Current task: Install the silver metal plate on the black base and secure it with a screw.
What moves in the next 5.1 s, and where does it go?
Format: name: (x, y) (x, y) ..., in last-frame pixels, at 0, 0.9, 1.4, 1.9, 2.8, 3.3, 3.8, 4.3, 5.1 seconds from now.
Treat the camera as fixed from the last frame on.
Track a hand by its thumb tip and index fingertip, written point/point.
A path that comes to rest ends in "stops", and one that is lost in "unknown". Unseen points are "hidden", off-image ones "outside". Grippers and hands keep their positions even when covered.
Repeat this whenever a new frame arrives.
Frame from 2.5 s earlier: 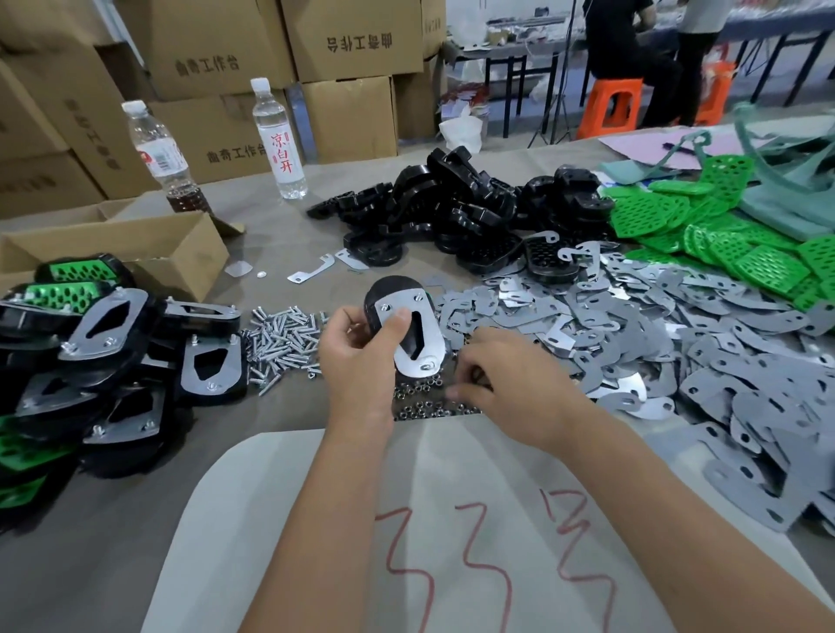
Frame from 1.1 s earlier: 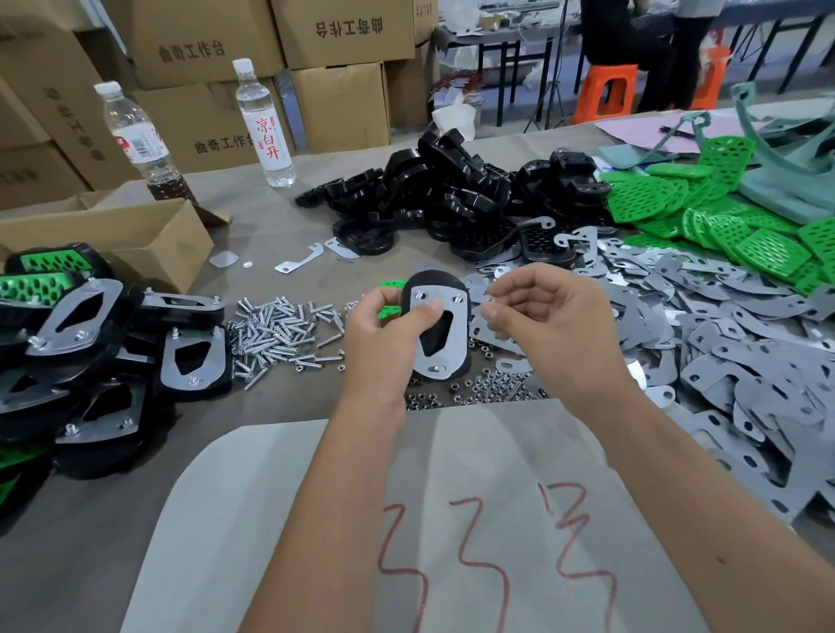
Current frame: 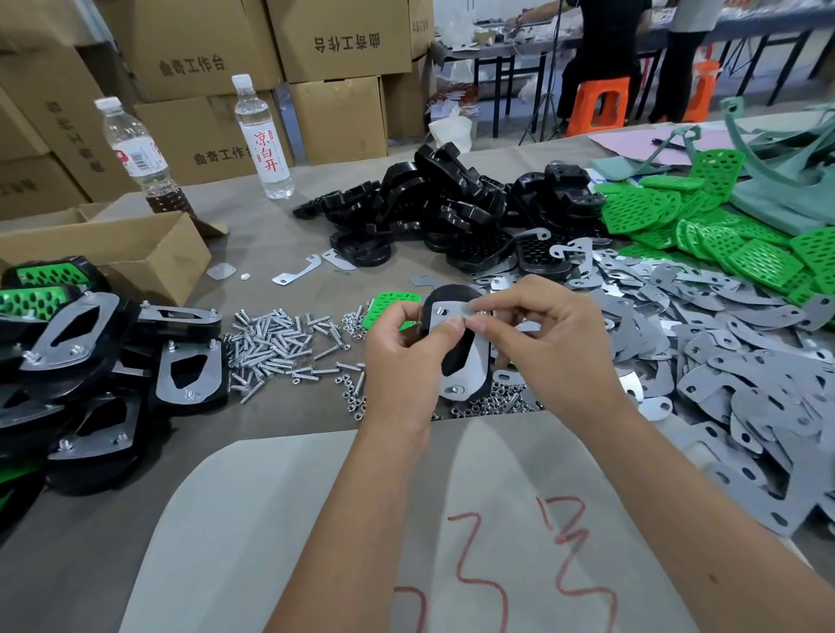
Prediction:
black base with silver metal plate: (457, 343) (425, 336) (428, 336) (452, 354) (387, 307) (420, 319) (424, 318) (433, 315) (431, 311)
left hand: (455, 322)/(447, 319) (423, 316)/(409, 321) (431, 314)/(413, 319) (454, 325)/(435, 333) (370, 301)/(360, 311) (428, 316)/(392, 314) (433, 315)/(401, 314) (460, 324)/(438, 298) (453, 321)/(434, 309)
right hand: (473, 319)/(474, 305) (494, 284)/(495, 370) (512, 278)/(504, 330) (472, 325)/(486, 341) (454, 395)/(469, 395) (467, 332)/(468, 322) (457, 338)/(457, 331) (472, 319)/(473, 315) (463, 329)/(465, 307)

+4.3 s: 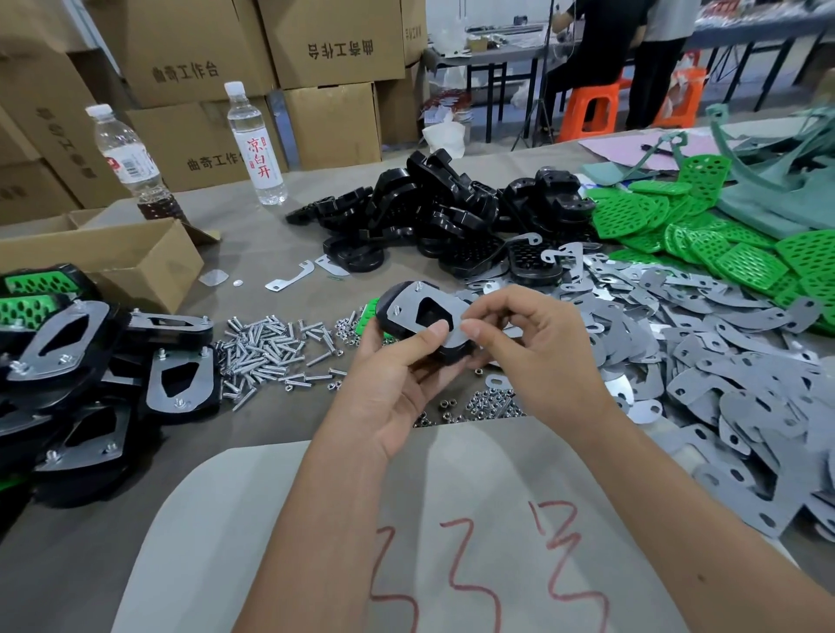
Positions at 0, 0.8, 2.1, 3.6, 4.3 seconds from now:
left hand: (452, 330)/(430, 304) (445, 327)/(427, 315) (441, 338)/(420, 317) (439, 334)/(415, 314) (436, 336)/(413, 314)
right hand: (464, 325)/(464, 321) (455, 335)/(456, 313) (459, 345)/(446, 336) (459, 343)/(459, 344) (444, 349)/(470, 334)

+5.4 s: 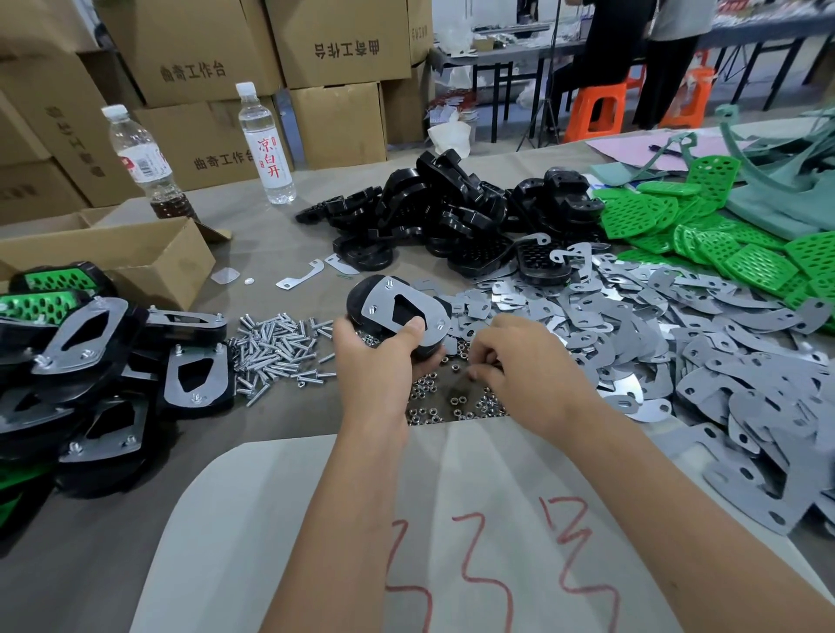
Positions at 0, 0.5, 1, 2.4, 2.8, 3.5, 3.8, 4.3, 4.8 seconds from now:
black base with silver metal plate: (399, 315) (402, 317) (426, 321) (431, 327) (430, 326) (427, 328) (434, 329) (430, 326) (425, 329)
left hand: (419, 324)/(392, 313) (422, 325)/(395, 315) (455, 330)/(423, 307) (450, 334)/(432, 316) (450, 335)/(429, 314) (446, 335)/(424, 316) (450, 338)/(429, 317) (448, 335)/(427, 317) (440, 330)/(420, 321)
right hand: (470, 366)/(476, 370) (473, 353)/(484, 359) (470, 337)/(466, 338) (476, 341)/(470, 334) (477, 344)/(467, 337) (470, 350)/(466, 345) (465, 355)/(489, 356) (481, 313)/(486, 346) (510, 290)/(487, 342)

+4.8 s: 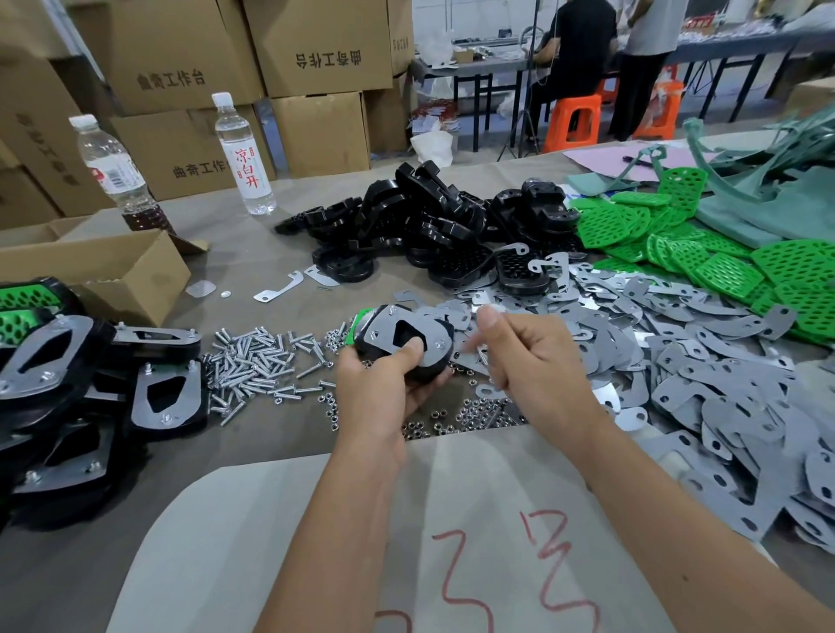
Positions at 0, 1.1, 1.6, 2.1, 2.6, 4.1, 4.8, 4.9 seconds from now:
black base with silver metal plate: (404, 342) (409, 336) (417, 336) (407, 336) (360, 322) (456, 380) stops
left hand: (419, 343)/(400, 334) (439, 338)/(402, 324) (428, 339)/(411, 326) (423, 339)/(400, 329) (379, 330)/(352, 314) (467, 362)/(459, 358) (450, 366)/(451, 362) (450, 368)/(456, 362)
right hand: (487, 304)/(466, 356) (452, 343)/(459, 346) (452, 330)/(474, 363) (450, 342)/(465, 361) (432, 407)/(432, 398) (452, 352)/(457, 338) stops

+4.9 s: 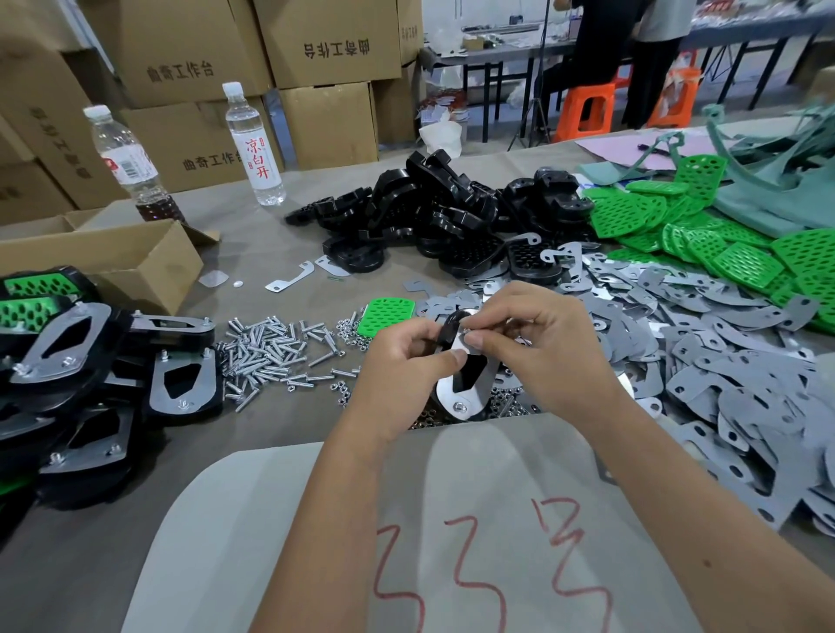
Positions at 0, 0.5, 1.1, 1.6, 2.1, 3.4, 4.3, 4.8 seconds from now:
black base with silver metal plate: (465, 368) (464, 369) (461, 375) (462, 377) (464, 381) (452, 357) (451, 339) (477, 353)
left hand: (462, 356)/(468, 351) (467, 341)/(478, 346) (461, 344)/(454, 361) (464, 344)/(451, 366) (465, 354)/(471, 365) (444, 334)/(453, 337) (412, 310)/(413, 347) (435, 328)/(426, 351)
right hand: (466, 341)/(465, 330) (473, 333)/(469, 324) (475, 334)/(460, 329) (470, 339)/(463, 329) (469, 346)/(473, 337) (484, 293)/(455, 330) (461, 329)/(476, 353) (484, 317)/(516, 352)

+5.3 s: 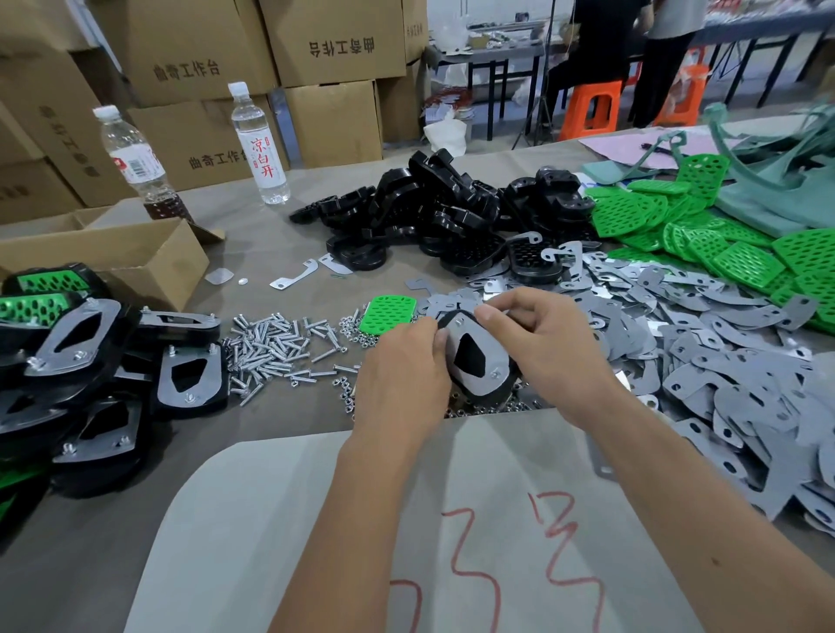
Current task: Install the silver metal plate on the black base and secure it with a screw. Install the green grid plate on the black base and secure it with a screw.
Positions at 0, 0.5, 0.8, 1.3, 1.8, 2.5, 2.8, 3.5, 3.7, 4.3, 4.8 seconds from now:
black base with silver metal plate: (475, 355) (439, 338) (468, 325) (462, 319) (476, 323) (441, 323) (373, 349) (206, 412) stops
black perforated base: (474, 255) (474, 255) (474, 255) (474, 255) (474, 255) (474, 255) (474, 255) (464, 244) (467, 249) (578, 284) (620, 300)
green grid plate: (750, 264) (750, 264) (750, 264) (750, 264) (750, 264) hidden hidden hidden hidden hidden (774, 234)
left hand: (438, 326)/(429, 356) (390, 321)/(394, 351) (433, 325)/(427, 341) (427, 317)/(422, 352) (444, 324)/(431, 348) (398, 329)/(388, 343) (187, 323)/(187, 338) (381, 299)/(380, 285) (424, 294)/(430, 283) (590, 283)/(581, 277) (625, 284)/(618, 291)
right hand: (478, 303)/(476, 316) (439, 363)/(443, 307) (487, 305)/(481, 285) (451, 345)/(474, 284) (479, 305)/(496, 279) (448, 312)/(449, 281) (212, 371)/(222, 354) (445, 275)/(450, 260) (450, 274)/(468, 253) (660, 223)/(663, 243) (711, 237)/(727, 243)

